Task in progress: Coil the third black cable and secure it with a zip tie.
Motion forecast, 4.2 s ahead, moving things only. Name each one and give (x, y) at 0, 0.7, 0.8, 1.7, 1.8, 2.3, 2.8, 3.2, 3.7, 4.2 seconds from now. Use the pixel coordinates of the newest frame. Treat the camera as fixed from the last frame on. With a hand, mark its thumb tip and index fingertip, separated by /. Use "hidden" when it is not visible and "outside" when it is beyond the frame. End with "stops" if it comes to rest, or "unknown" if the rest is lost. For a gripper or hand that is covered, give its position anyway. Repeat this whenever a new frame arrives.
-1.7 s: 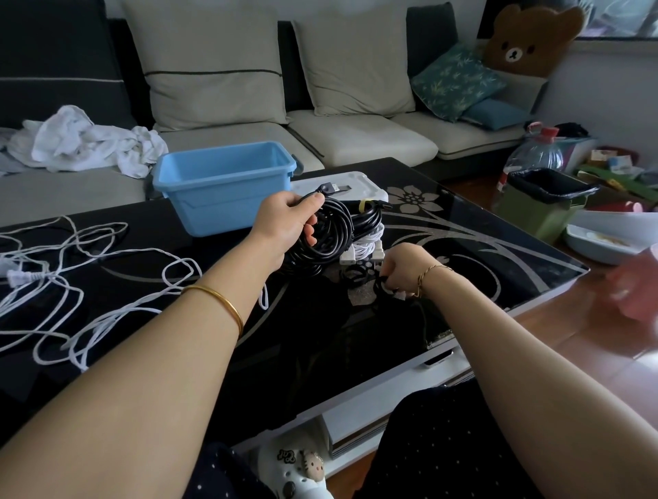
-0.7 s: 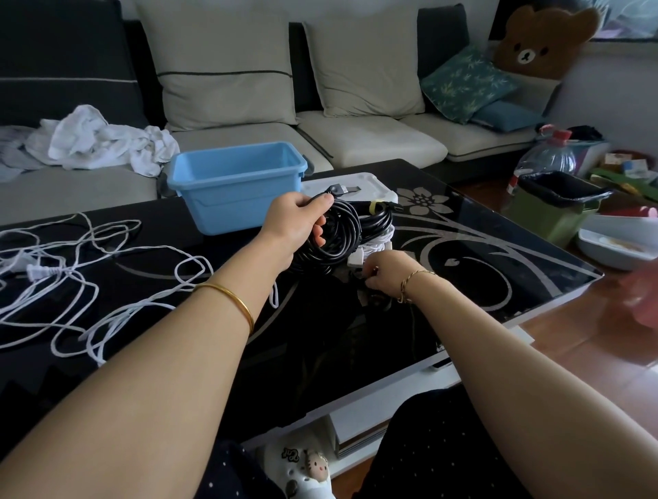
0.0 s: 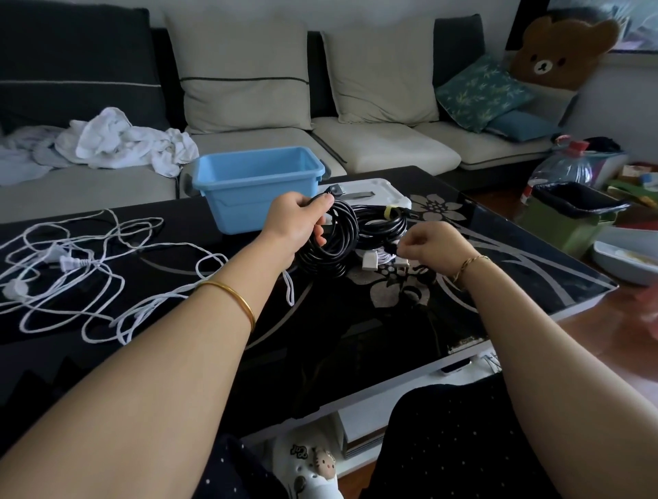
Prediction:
coiled black cable: (331, 236) (271, 247) (254, 246) (243, 261) (244, 261) (242, 257) (241, 258) (244, 257) stops
black zip tie: (391, 248) (275, 218) (263, 227) (249, 226) (248, 227) (243, 227) (253, 223) (257, 220) (254, 213) (245, 211)
left hand: (329, 193)/(323, 213) (268, 202)/(265, 222) (250, 204)/(247, 224) (246, 207)/(244, 225) (247, 207)/(244, 227) (237, 205)/(241, 222) (246, 215)/(240, 200) (247, 207)/(235, 183) (245, 203)/(247, 210) (238, 195)/(242, 206)
right hand: (399, 251)/(400, 252) (283, 221)/(275, 219) (266, 229)/(260, 228) (251, 218)/(261, 214) (258, 231)/(261, 221) (243, 230)/(257, 224) (257, 229)/(259, 222) (254, 232)/(265, 220) (260, 222)/(263, 212) (257, 210)/(259, 213)

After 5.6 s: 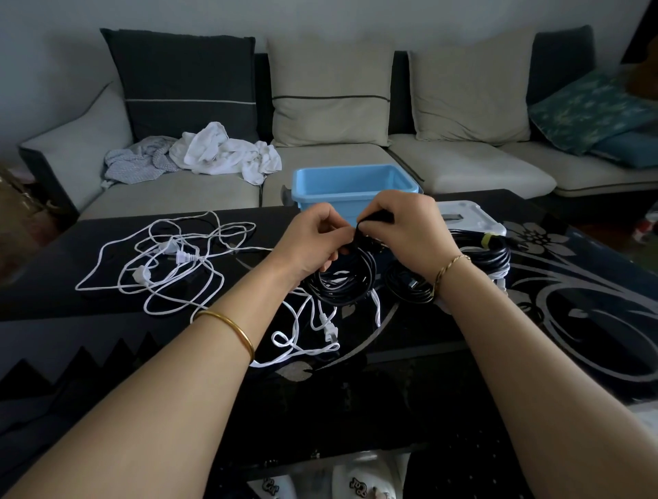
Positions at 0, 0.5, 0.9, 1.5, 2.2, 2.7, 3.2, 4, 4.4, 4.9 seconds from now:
coiled black cable: (343, 275) (343, 277) (347, 274) (357, 273) (350, 265) (347, 260) (365, 267) (367, 273) (407, 262) (453, 239)
left hand: (350, 231)/(344, 232) (349, 231)/(341, 237) (356, 238)/(346, 229) (369, 233)/(355, 217) (347, 221)/(342, 232) (346, 214)/(341, 224) (361, 216)/(364, 218) (365, 218)/(371, 226) (396, 219)/(408, 221) (426, 200)/(435, 210)
right hand: (362, 222)/(359, 220) (357, 222)/(355, 221) (356, 223)/(352, 219) (363, 204)/(363, 229) (381, 224)/(367, 218) (359, 226)/(359, 230) (364, 222)/(369, 218) (371, 214)/(386, 205) (440, 225)/(437, 239) (483, 218)/(480, 217)

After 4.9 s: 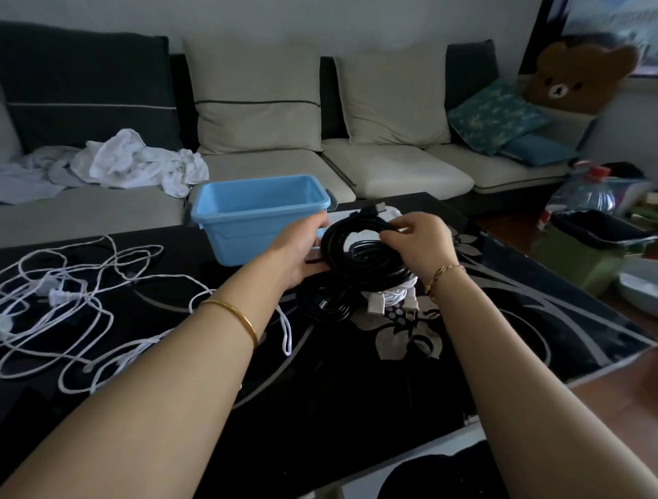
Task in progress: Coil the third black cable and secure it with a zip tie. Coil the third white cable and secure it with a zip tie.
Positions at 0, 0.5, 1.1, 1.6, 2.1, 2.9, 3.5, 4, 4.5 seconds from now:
coiled black cable: (366, 250) (376, 245) (395, 239) stops
white power cable with plug: (134, 353) (134, 353) (170, 374) (154, 316) (127, 337) (143, 353) (134, 383) (168, 375) (142, 363)
left hand: (327, 216)/(337, 226) (245, 273)/(256, 265) (159, 363)/(158, 359) outside/(37, 307) (63, 358)/(82, 331) (60, 325)/(80, 309) (43, 363)/(37, 374) outside (8, 258)/(19, 262)
right hand: (382, 232)/(382, 230) (398, 227)/(412, 228) (204, 344)/(224, 328) (256, 270)/(255, 259) (237, 264)/(231, 260) (227, 284)/(234, 282) (84, 367)/(81, 332) (205, 322)/(208, 330) (169, 289)/(125, 274)

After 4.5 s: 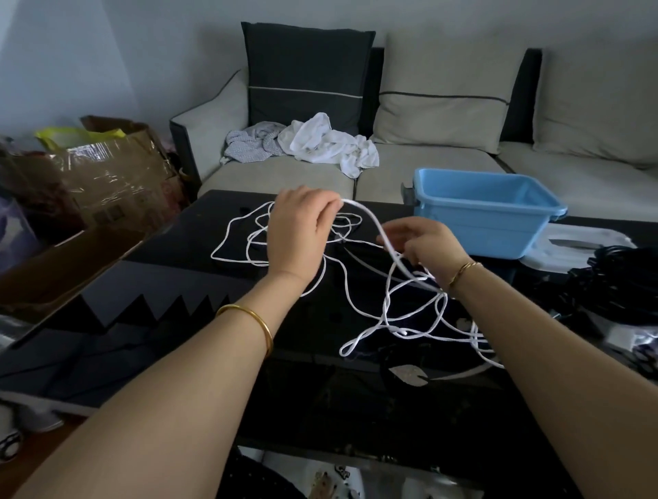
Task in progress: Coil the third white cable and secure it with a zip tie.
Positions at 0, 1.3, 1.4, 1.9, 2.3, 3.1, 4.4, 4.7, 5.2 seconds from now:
white power cable with plug: (411, 309) (470, 329) (470, 328) (479, 331) (509, 331) (494, 327) (476, 286) (487, 297) (487, 291)
left hand: (336, 199)/(333, 203) (439, 208)/(442, 182) (435, 205)/(431, 185) (456, 201)/(454, 168) (486, 199)/(506, 226) (412, 175)/(413, 160) (443, 176)/(440, 208) (455, 192)/(450, 222) (476, 195)/(479, 222)
right hand: (414, 254)/(383, 232) (458, 265)/(446, 277) (465, 266)/(456, 282) (488, 256)/(491, 263) (506, 209)/(512, 204) (444, 287)/(427, 283) (504, 271)/(500, 263) (497, 213)/(495, 220) (505, 223)/(508, 212)

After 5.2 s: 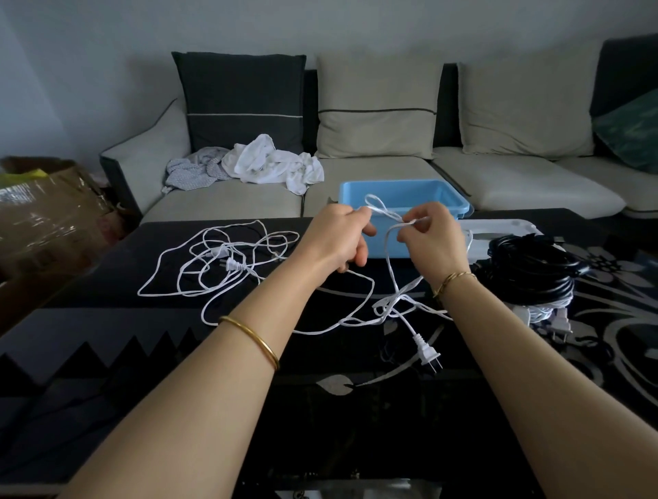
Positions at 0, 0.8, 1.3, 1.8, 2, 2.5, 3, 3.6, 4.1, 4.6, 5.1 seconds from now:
white power cable with plug: (397, 293) (410, 296) (394, 325) (404, 342) (412, 344) (387, 315) (374, 278) (410, 277) (394, 288) (388, 301) (378, 307)
left hand: (366, 207)/(375, 230) (268, 191)/(289, 201) (353, 200)/(371, 215) (333, 171)/(345, 172) (328, 174)/(334, 157) (375, 239)/(355, 245) (360, 225)/(355, 247) (300, 165)/(314, 177) (322, 205)/(341, 212) (349, 212)/(360, 223) (329, 196)/(349, 192)
right hand: (402, 228)/(403, 218) (451, 275)/(444, 280) (377, 227)/(366, 232) (356, 273)/(342, 260) (366, 292)/(360, 286) (390, 263)/(391, 257) (417, 233)/(419, 241) (429, 258)/(426, 264) (401, 236)/(402, 242) (373, 227)/(363, 237) (362, 239)/(357, 254)

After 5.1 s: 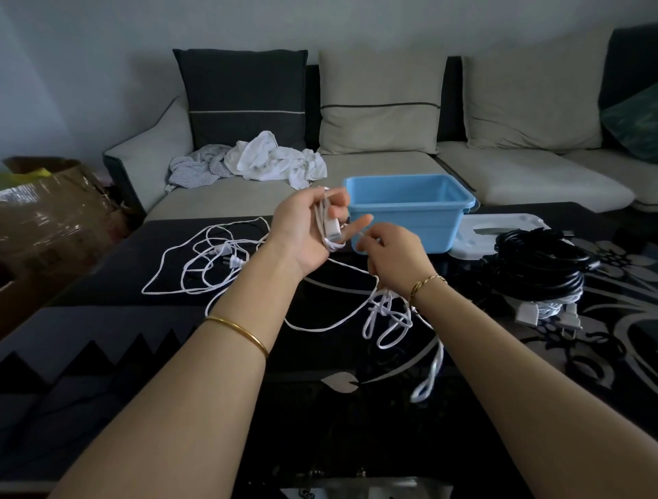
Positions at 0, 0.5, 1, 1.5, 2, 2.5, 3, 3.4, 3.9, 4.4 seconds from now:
white power cable with plug: (382, 303) (382, 304) (376, 305) (386, 283) (368, 241) (350, 226) (306, 196) (325, 213) (307, 218) (323, 222)
left hand: (333, 191)/(353, 187) (325, 187)/(345, 179) (336, 206)/(343, 216) (366, 274)/(352, 258) (347, 220)/(339, 213) (351, 212)/(357, 207) (281, 196)/(284, 185) (323, 205)/(331, 194) (304, 215)/(301, 213) (309, 221)/(309, 222)
right hand: (366, 235)/(361, 250) (350, 256)/(354, 279) (351, 287)/(337, 282) (378, 248)/(377, 252) (392, 222)/(406, 234) (368, 211)/(388, 226) (456, 262)/(440, 260) (375, 241)/(367, 224) (391, 211)/(400, 217) (410, 248)/(408, 242)

